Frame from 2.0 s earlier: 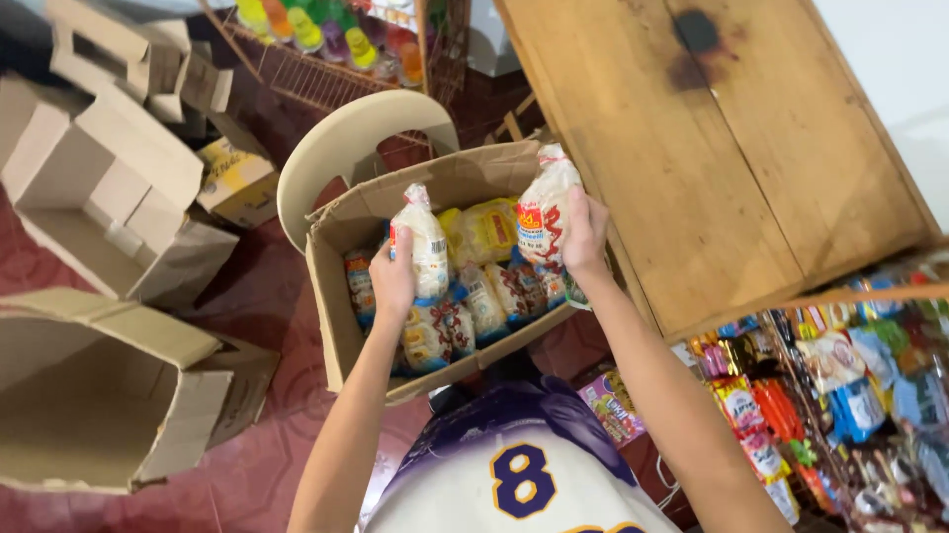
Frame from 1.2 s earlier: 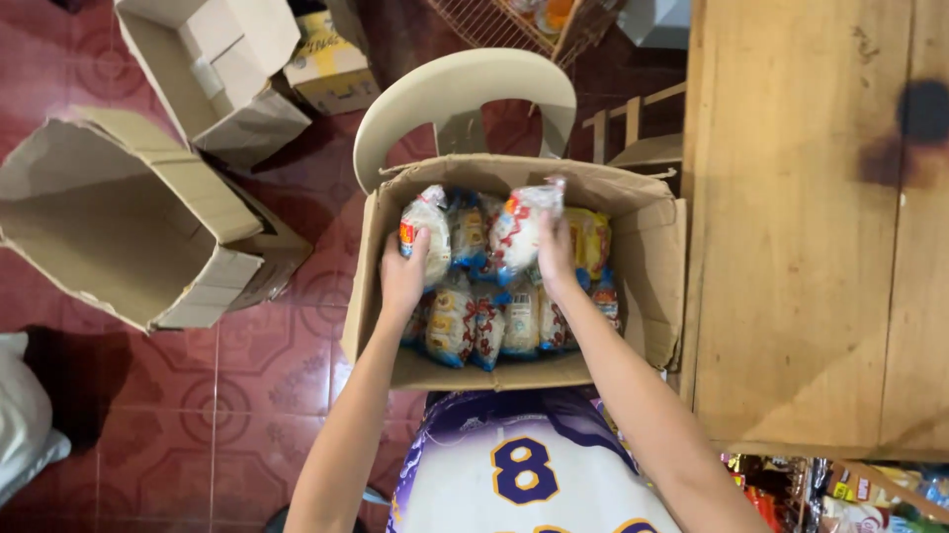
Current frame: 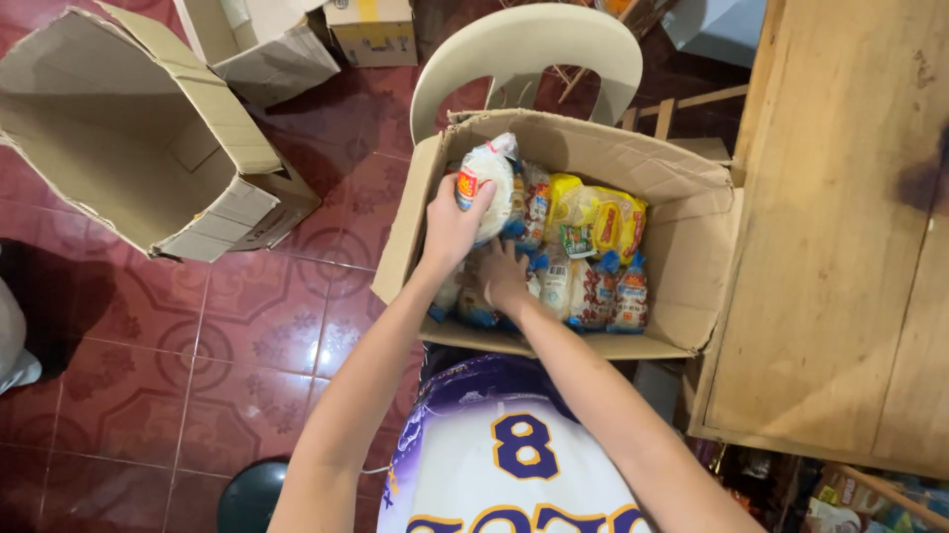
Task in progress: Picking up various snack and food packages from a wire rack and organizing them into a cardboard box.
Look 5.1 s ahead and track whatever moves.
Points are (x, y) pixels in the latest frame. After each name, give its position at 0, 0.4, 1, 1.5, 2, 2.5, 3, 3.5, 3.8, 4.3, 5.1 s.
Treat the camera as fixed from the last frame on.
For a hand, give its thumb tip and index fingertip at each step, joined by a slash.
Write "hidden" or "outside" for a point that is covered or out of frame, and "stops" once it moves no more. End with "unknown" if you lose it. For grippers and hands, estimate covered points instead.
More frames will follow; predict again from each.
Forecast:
white noodle bag with red print: (488, 187) (480, 202) (494, 199) (472, 202) (476, 202) (470, 204) (473, 221) (473, 221) (473, 221) hidden hidden
left hand: (493, 186)/(472, 178) (479, 196)/(469, 193) (459, 277)/(453, 252) (461, 275)/(463, 258) (466, 258)/(469, 218) (455, 270)/(456, 232) (478, 253)/(465, 217) (746, 394)/(752, 367) outside outside outside
right hand: (457, 283)/(472, 258) (492, 249)/(501, 211) (489, 208)/(523, 189) (468, 221)/(491, 202) (480, 224)/(498, 179) (467, 240)/(463, 186) (542, 242)/(568, 194) (784, 413)/(828, 393) outside outside outside

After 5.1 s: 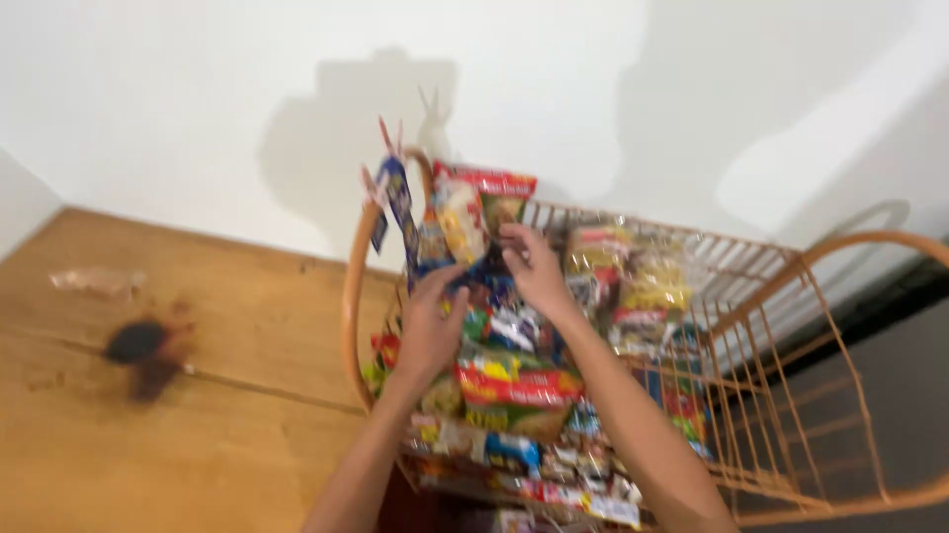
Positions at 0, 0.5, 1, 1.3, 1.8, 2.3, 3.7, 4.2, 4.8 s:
white noodle bag with yellow side panel: (461, 219) (455, 230) (464, 250) (456, 276) (446, 271) (450, 322) outside outside outside
small white noodle bag with blue top: (432, 241) (432, 241) (432, 241) (448, 220) (509, 213) (582, 307) outside outside outside
left hand: (465, 290)/(458, 267) (472, 273)/(429, 243) (480, 271)/(453, 235) (474, 296)/(444, 257) (466, 290)/(434, 259) (457, 334)/(441, 315) outside outside outside
right hand: (504, 251)/(504, 230) (476, 254)/(488, 226) (486, 269)/(470, 234) (454, 237)/(465, 223) (490, 222)/(511, 202) (612, 277)/(566, 281) outside outside outside

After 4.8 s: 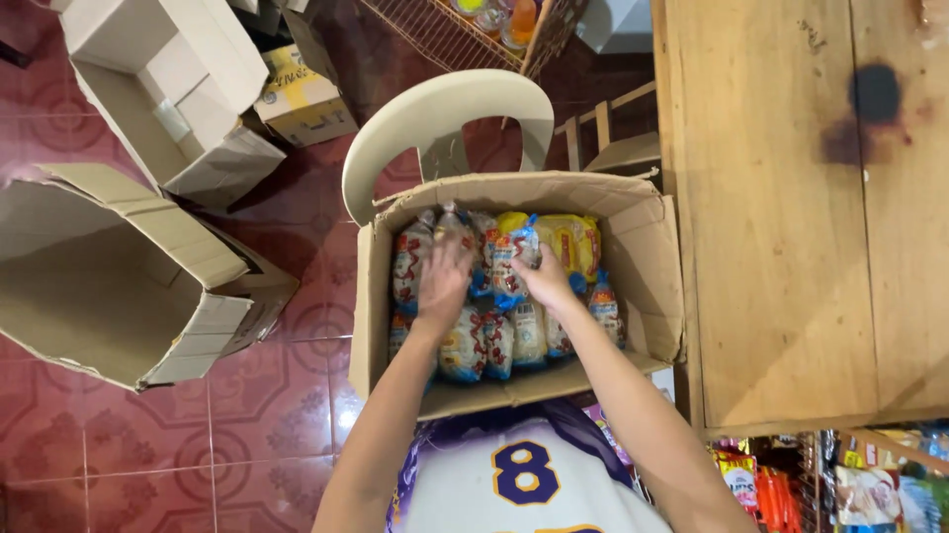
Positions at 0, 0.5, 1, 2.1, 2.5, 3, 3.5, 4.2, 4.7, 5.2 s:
small white noodle bag with blue top: (512, 262) (490, 263) (489, 261) (497, 243) stops
left hand: (457, 273)/(465, 244) (471, 279)/(459, 240) (481, 280)/(461, 239) (484, 286)/(464, 249) (499, 280)/(494, 257) (661, 348)/(669, 335) outside outside outside outside
right hand: (512, 258)/(532, 243) (489, 269)/(504, 229) (485, 271)/(498, 236) (506, 263)/(526, 228) (551, 270)/(567, 240) (688, 407)/(707, 376) outside outside outside outside

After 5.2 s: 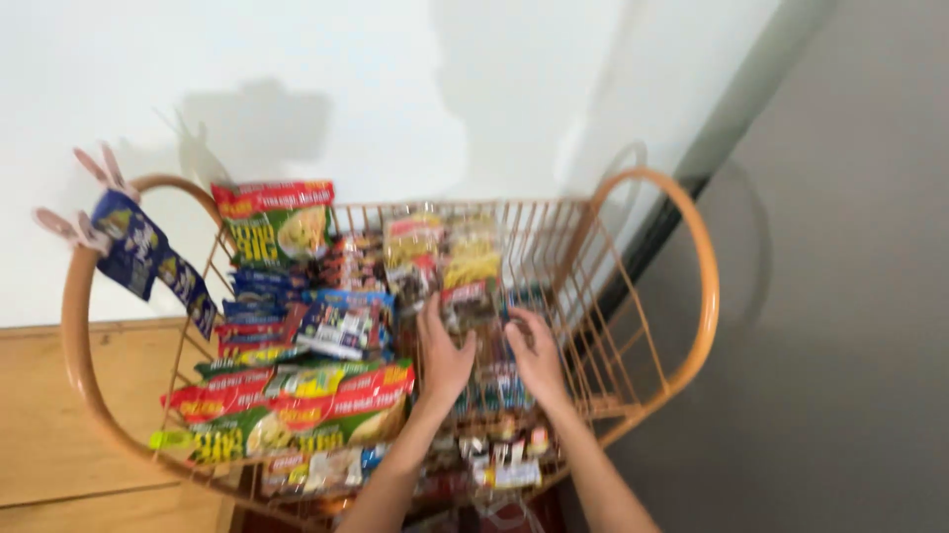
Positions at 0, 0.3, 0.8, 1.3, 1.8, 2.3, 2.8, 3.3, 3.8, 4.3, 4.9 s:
clear pack of yellow noodles with red label: (472, 281) (472, 281) (474, 317) (464, 321) (478, 355) (443, 451) outside outside outside outside outside
clear pack of yellow noodles with red label: hidden hidden (479, 243) (479, 243) (507, 287) (524, 375) outside outside outside outside outside
left hand: (471, 333)/(433, 293) (473, 318)/(429, 287) (478, 315)/(453, 298) (461, 315)/(436, 306) (473, 344)/(449, 336) (430, 449)/(411, 444) outside outside outside outside outside
right hand: (509, 327)/(510, 311) (501, 310)/(516, 282) (502, 301)/(500, 299) (501, 277)/(510, 268) (501, 287)/(508, 295) (547, 331)/(529, 331) (422, 498)/(402, 497) outside outside outside outside

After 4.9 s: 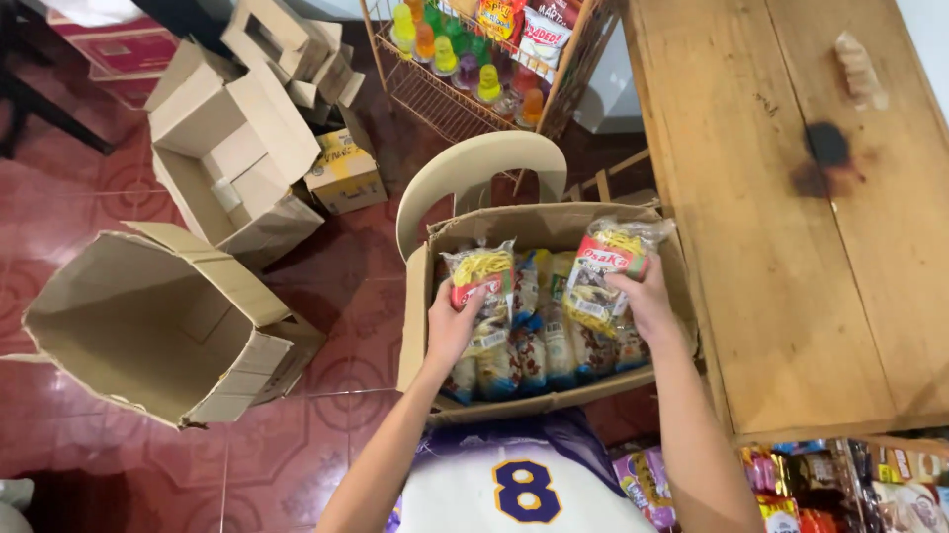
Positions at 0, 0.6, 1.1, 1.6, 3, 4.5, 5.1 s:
clear pack of yellow noodles with red label: (482, 296) (474, 283) (466, 280) (481, 285) (526, 267) (538, 265) (527, 272)
clear pack of yellow noodles with red label: (607, 275) (596, 273) (533, 253) (545, 282) (573, 270) (585, 270) (578, 277)
left hand: (481, 288)/(469, 278) (472, 277)/(460, 274) (464, 277)/(453, 285) (478, 278)/(467, 281) (542, 321)/(543, 283) (541, 323)/(540, 285) (548, 323)/(541, 294)
right hand: (606, 275)/(628, 248) (598, 273)/(607, 256) (528, 262)/(541, 243) (547, 281)/(546, 273) (579, 280)/(606, 249) (558, 283)/(566, 254) (561, 315)/(562, 299)

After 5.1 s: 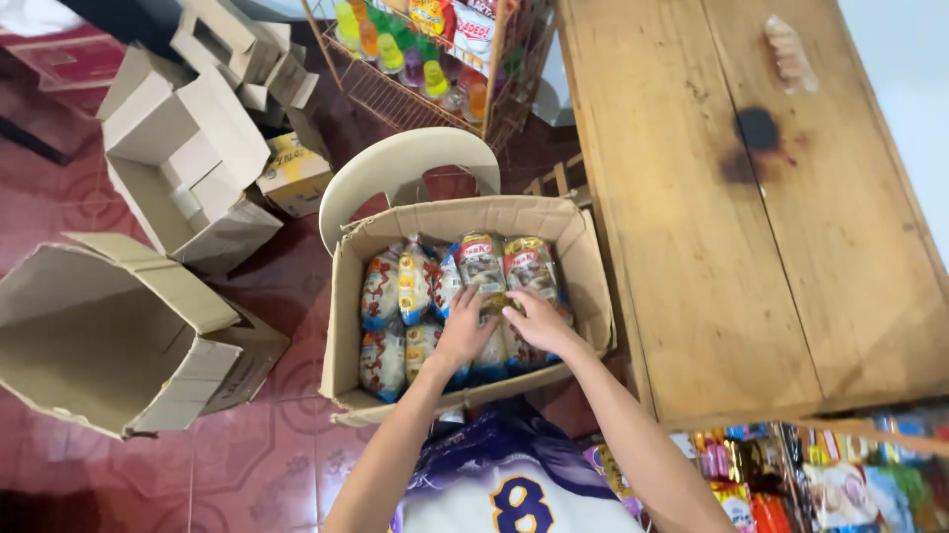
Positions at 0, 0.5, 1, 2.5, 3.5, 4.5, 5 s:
left hand: (495, 322)/(486, 293) (520, 322)/(521, 300) (678, 400)/(697, 368) outside outside outside outside
right hand: (505, 312)/(508, 296) (569, 342)/(558, 327) (773, 444)/(745, 407) outside outside outside outside

